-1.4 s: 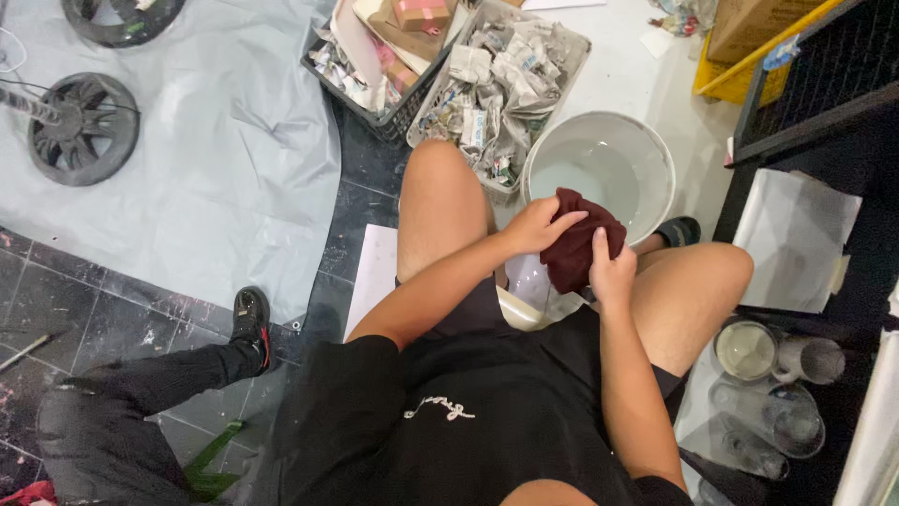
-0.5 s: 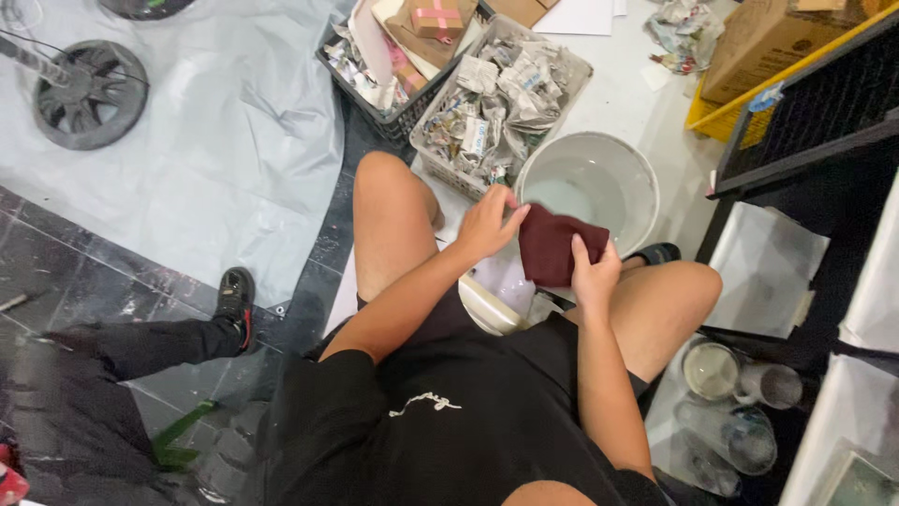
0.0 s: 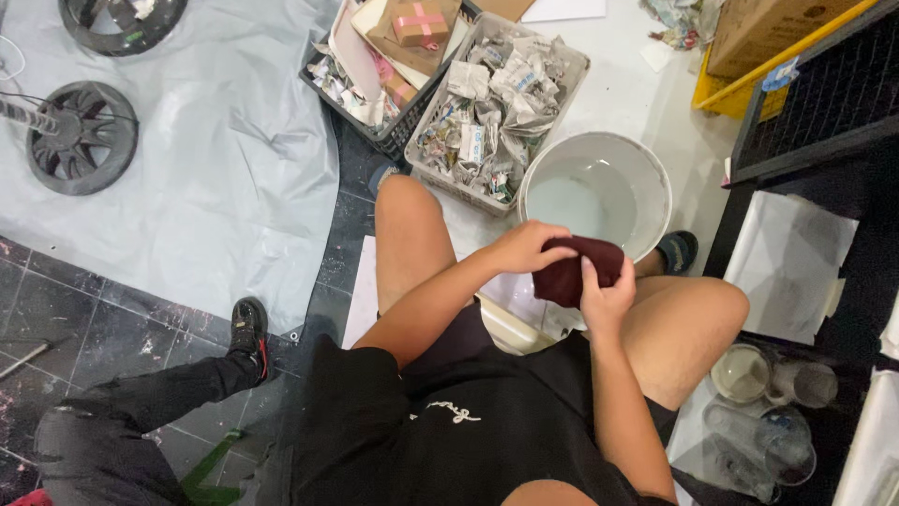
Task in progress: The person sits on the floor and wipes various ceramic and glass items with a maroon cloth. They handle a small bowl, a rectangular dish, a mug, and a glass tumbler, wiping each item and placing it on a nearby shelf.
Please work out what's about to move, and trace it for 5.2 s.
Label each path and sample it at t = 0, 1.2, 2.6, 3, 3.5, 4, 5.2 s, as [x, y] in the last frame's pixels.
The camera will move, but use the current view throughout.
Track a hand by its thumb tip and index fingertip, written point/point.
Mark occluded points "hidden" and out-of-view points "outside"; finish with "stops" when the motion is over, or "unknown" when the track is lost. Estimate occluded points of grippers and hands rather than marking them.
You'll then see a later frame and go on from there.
maroon cloth: [575, 270] [562, 243] [557, 256] [592, 272] [622, 303] [708, 329] [772, 404]
small round white bowl: hidden hidden hidden hidden [583, 300] [692, 300] hidden
left hand: [572, 256]/[570, 246] [560, 220]/[559, 214] [568, 236]/[546, 226] [595, 262]/[594, 251] [649, 226]/[648, 232] [687, 311]/[684, 307] [883, 213]/[851, 215]
right hand: [588, 257]/[604, 246] [572, 250]/[569, 243] [575, 253]/[574, 252] [585, 273]/[593, 257] [620, 297]/[614, 277] [710, 326]/[713, 302] [752, 421]/[765, 385]

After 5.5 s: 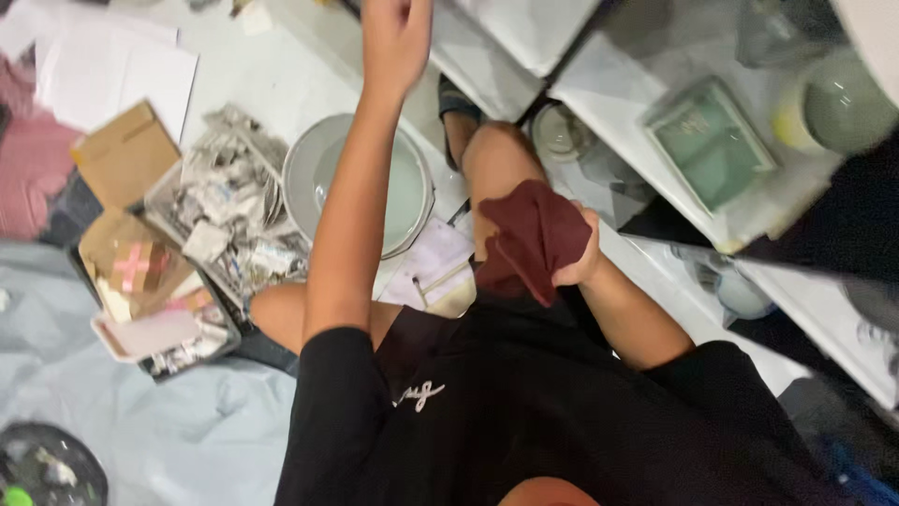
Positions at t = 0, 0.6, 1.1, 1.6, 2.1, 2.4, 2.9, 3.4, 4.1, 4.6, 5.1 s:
maroon cloth: [532, 239] [544, 332] [561, 302] [520, 288] [419, 261] [420, 263] [397, 243] [308, 279] [356, 251] [356, 232] [336, 235]
green rectangular divided dish: [709, 146] [709, 146] [644, 152] [458, 161] [382, 202] [342, 224] [282, 257] [325, 261] [367, 265] [344, 267] [345, 257]
right hand: [523, 269]/[506, 225] [563, 388]/[518, 310] [573, 353]/[530, 266] [534, 331]/[500, 296] [446, 274]/[404, 259] [439, 259]/[410, 252] [418, 205]/[394, 225] [369, 290]/[331, 300] [389, 261]/[363, 249] [383, 217]/[381, 194] [360, 269]/[353, 247]

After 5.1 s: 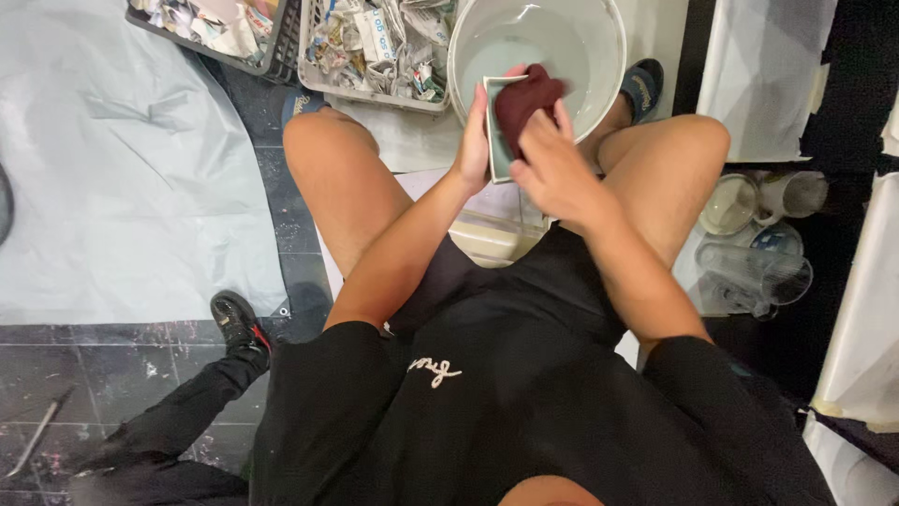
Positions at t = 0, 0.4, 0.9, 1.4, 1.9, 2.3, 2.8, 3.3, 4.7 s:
maroon cloth: [527, 104] [517, 93] [578, 109] [552, 98] [523, 84] [551, 115] [557, 111] [570, 83] [456, 123]
green rectangular divided dish: [506, 131] [495, 108] [492, 122] [477, 120] [459, 115] [465, 118] [473, 117] [485, 127] hidden
left hand: [475, 84]/[522, 66] [469, 76]/[514, 50] [468, 117]/[517, 90] [451, 115]/[500, 76] [433, 108]/[478, 66] [440, 109]/[489, 77] [447, 98]/[500, 76] [432, 117]/[477, 104] [468, 121]/[471, 90]
right hand: [516, 158]/[521, 129] [510, 166]/[506, 143] [618, 90]/[596, 80] [531, 132]/[594, 80] [542, 117]/[551, 98] [584, 103]/[569, 99] [595, 97]/[589, 119] [504, 159]/[506, 135] [515, 152]/[517, 97]

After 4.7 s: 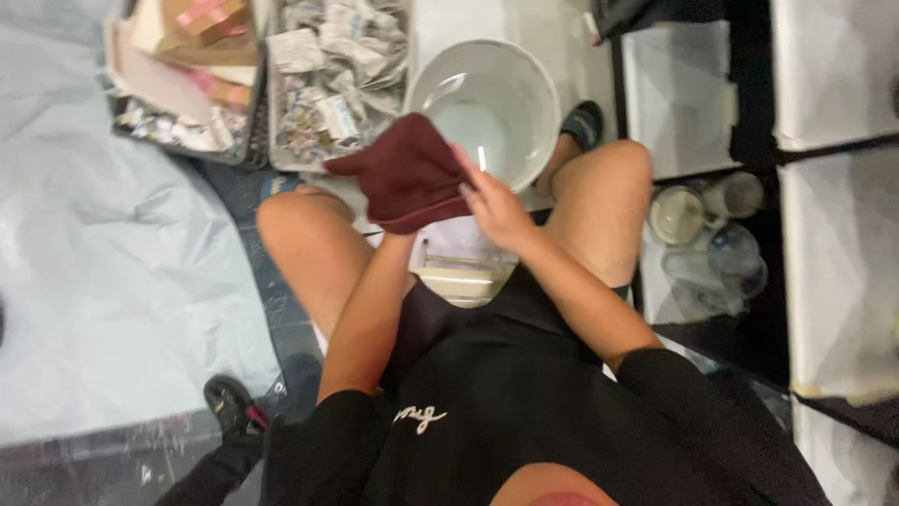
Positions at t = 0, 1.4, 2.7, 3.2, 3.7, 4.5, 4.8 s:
maroon cloth: [409, 174] [501, 153] [446, 186] [433, 171] [444, 180] [432, 174] [422, 145]
left hand: [421, 171]/[420, 145] [437, 172]/[430, 148] [434, 166]/[430, 153] [431, 162]/[414, 139] [422, 160]/[411, 133] [416, 143]/[413, 144] [409, 146]/[400, 131]
right hand: [464, 192]/[458, 145] [504, 174]/[517, 143] [451, 201]/[455, 178] [458, 193]/[453, 177] [464, 190]/[463, 179] [460, 194]/[463, 163] [459, 185]/[458, 163]

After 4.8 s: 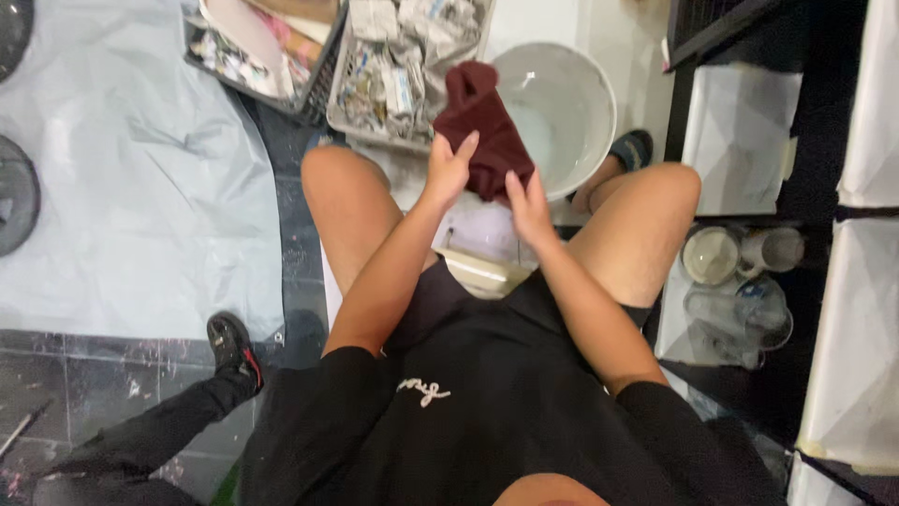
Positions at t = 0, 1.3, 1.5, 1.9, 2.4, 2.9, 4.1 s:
maroon cloth: [483, 134] [478, 152] [487, 158] [487, 159] [501, 156] stops
left hand: [472, 132]/[466, 116] [459, 129]/[454, 134] [459, 133]/[455, 127] [465, 130]/[456, 125] [471, 134]/[460, 117] [484, 140]/[467, 145] [480, 137]/[473, 129]
right hand: [511, 179]/[513, 158] [502, 184]/[505, 169] [518, 178]/[512, 166] [514, 187]/[510, 164] [541, 175]/[526, 157] [550, 168]/[525, 154] [543, 173]/[529, 160]

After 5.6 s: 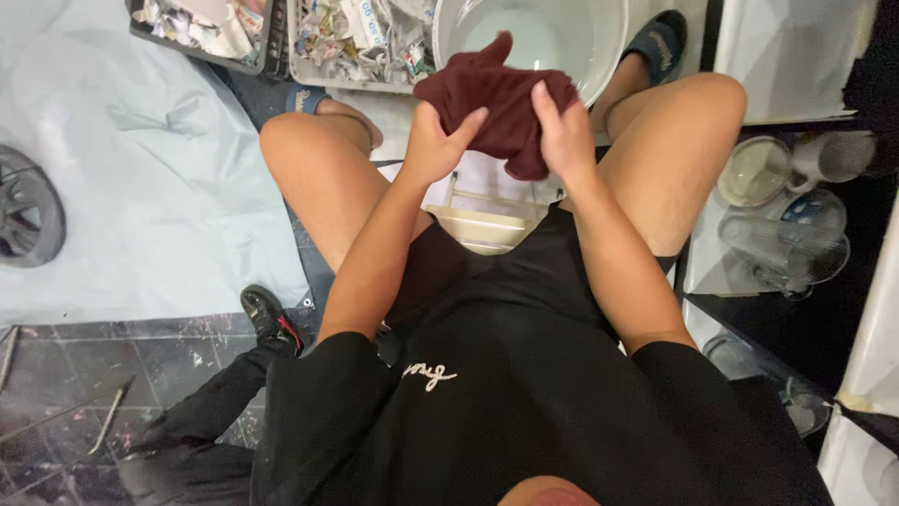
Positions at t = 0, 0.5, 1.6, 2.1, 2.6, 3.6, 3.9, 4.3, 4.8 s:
maroon cloth: [494, 107] [505, 112] [521, 117] [519, 96] [512, 99] [512, 82] [521, 90] stops
left hand: [483, 114]/[470, 87] [486, 102]/[471, 96] [488, 117]/[485, 112] [460, 71]/[481, 81] [491, 94]/[484, 80] [501, 109]/[481, 82] [526, 132]/[500, 98] [513, 119]/[492, 100] [504, 145]/[508, 139]
right hand: [541, 86]/[533, 86] [538, 94]/[537, 87] [549, 88]/[551, 76] [541, 91]/[549, 70] [537, 74]/[546, 71] [531, 101]/[532, 85] [540, 92]/[530, 81] [533, 88]/[535, 73] [545, 83]/[539, 69]

